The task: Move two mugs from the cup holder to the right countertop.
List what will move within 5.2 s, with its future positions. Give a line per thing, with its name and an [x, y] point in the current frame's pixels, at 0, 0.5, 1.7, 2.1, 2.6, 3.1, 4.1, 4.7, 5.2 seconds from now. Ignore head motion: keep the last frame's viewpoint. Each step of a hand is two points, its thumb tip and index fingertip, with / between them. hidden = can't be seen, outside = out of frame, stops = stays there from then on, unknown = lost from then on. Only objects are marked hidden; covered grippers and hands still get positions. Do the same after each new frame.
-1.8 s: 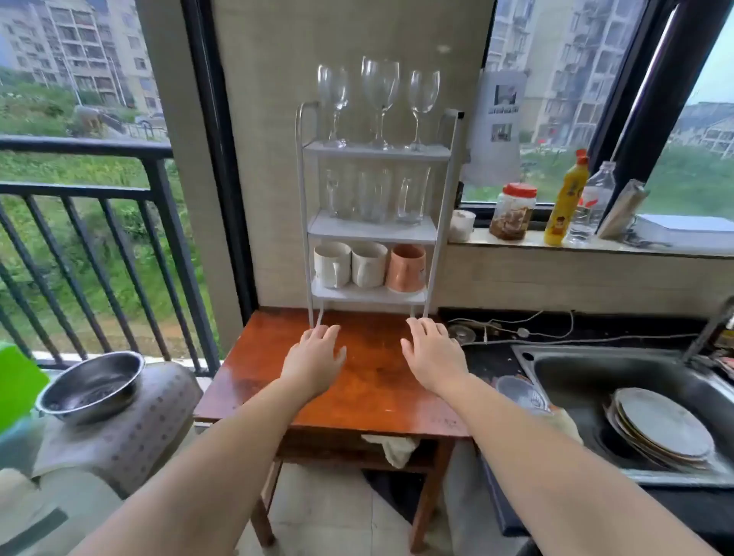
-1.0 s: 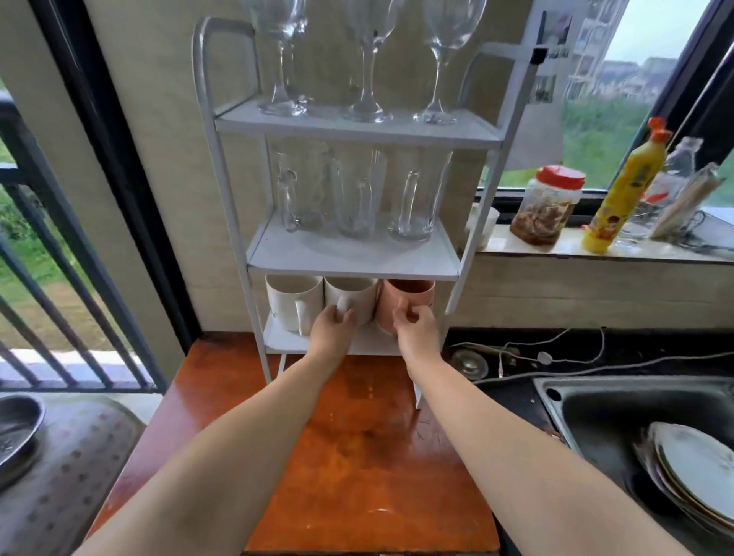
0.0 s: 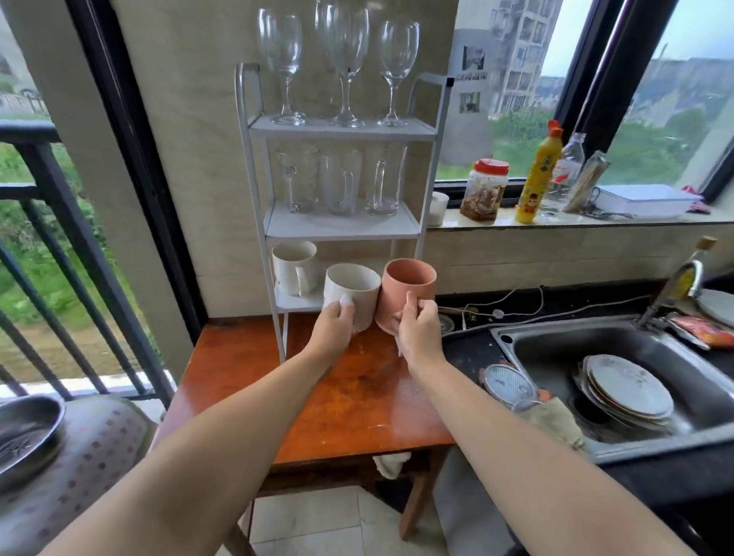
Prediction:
pink mug: [406, 292] [686, 397] hidden hidden hidden hidden hidden hidden hidden
white mug: [351, 295] [561, 355] hidden hidden hidden hidden hidden hidden hidden
left hand: [349, 298]/[356, 316] [544, 358]/[551, 387] unknown
right hand: [411, 292]/[403, 306] [676, 389]/[659, 408] unknown

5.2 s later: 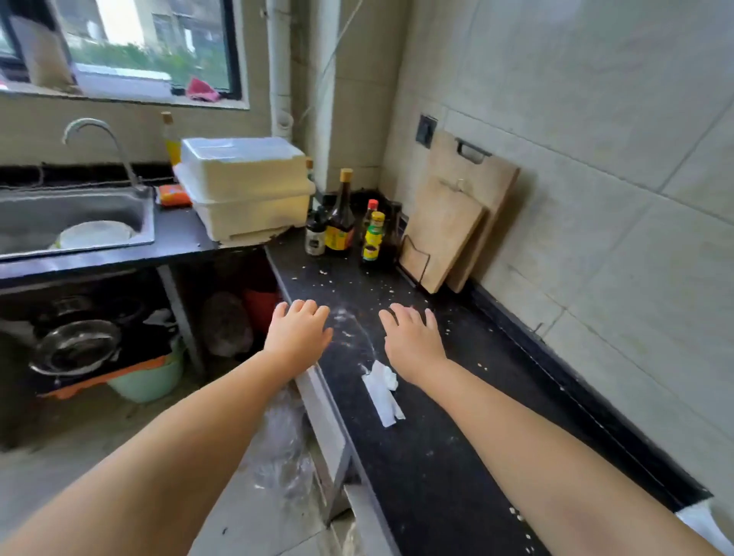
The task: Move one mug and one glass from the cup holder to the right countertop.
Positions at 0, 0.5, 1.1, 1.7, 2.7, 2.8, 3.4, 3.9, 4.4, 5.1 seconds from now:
left hand: [328, 327]/[322, 313] outside outside outside outside outside outside outside outside outside
right hand: [394, 340]/[384, 306] outside outside outside outside outside outside outside outside outside

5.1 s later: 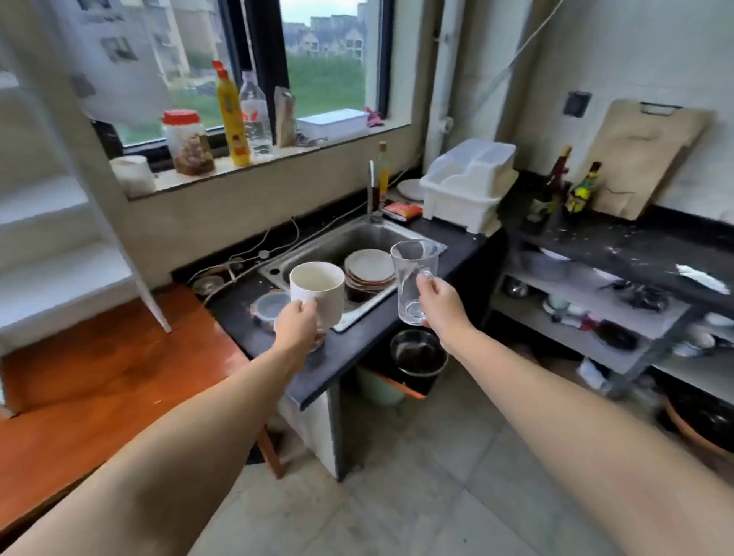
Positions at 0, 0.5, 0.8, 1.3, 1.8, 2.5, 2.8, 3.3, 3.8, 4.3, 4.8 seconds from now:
white mug: [318, 293] [584, 293] [699, 296] outside outside outside outside stops
tall clear glass with handle: [414, 280] [698, 307] outside outside outside outside outside outside outside outside hidden
left hand: [309, 301]/[316, 315] [583, 295]/[587, 302] [698, 296]/[699, 303] outside outside outside outside outside outside outside [707, 246]/[684, 236]
right hand: [419, 273]/[421, 297] [710, 302]/[712, 325] outside outside outside outside outside outside outside outside [724, 237]/[704, 227]

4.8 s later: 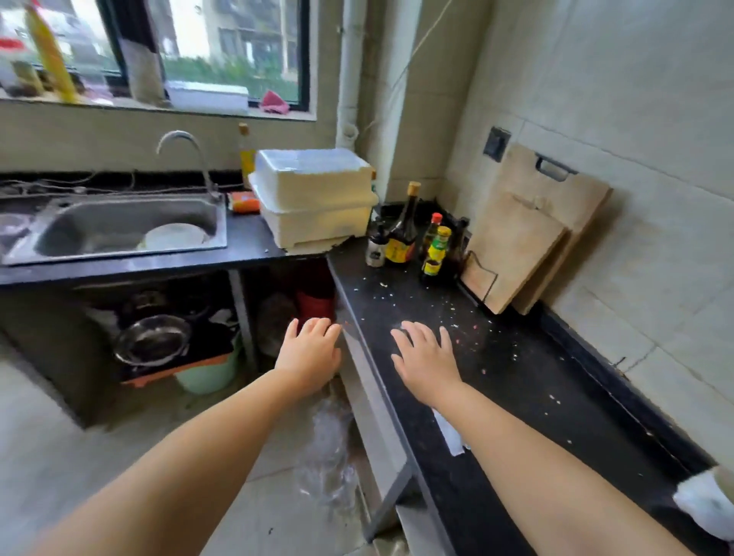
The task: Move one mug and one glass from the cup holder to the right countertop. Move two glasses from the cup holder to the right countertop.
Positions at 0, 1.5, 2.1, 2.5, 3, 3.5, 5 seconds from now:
left hand: [338, 346]/[337, 322] outside outside outside outside outside outside
right hand: [394, 351]/[394, 326] outside outside outside outside outside outside

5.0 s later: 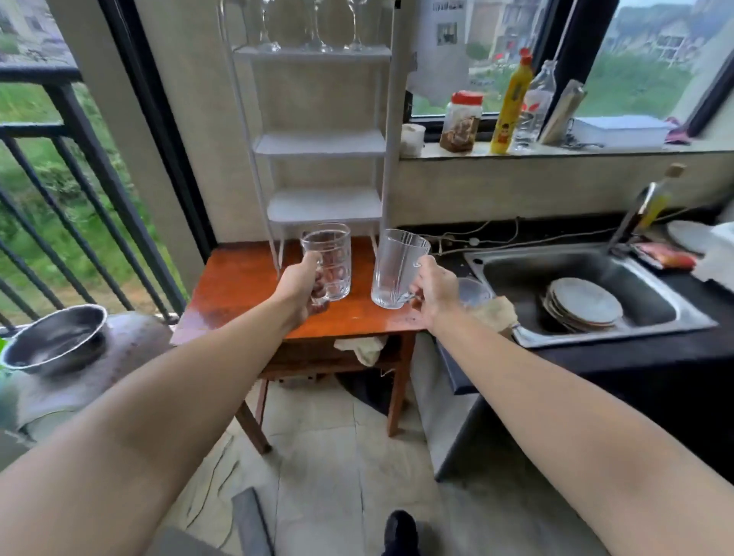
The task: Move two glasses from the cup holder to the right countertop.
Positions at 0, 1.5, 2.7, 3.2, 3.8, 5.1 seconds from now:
patterned clear glass with handle: [328, 263] outside hidden hidden hidden hidden
ribbed clear glass with handle: [398, 268] outside hidden hidden hidden hidden
left hand: [322, 257]/[321, 273] outside unknown
right hand: [419, 266]/[421, 275] outside unknown

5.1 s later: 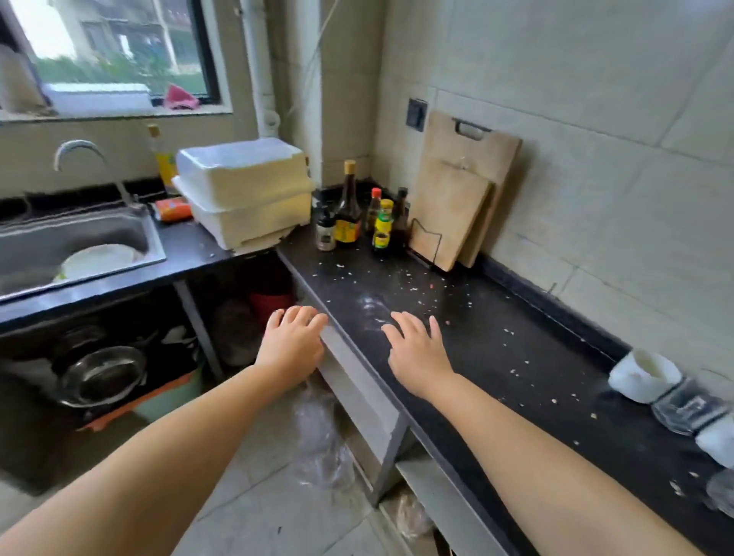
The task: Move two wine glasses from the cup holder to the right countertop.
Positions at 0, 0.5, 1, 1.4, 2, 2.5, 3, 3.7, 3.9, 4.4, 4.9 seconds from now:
left hand: [317, 340]/[323, 317] outside outside outside outside outside outside outside outside outside outside
right hand: [395, 345]/[385, 321] [49, 365]/[29, 344] outside outside outside outside outside outside outside outside outside

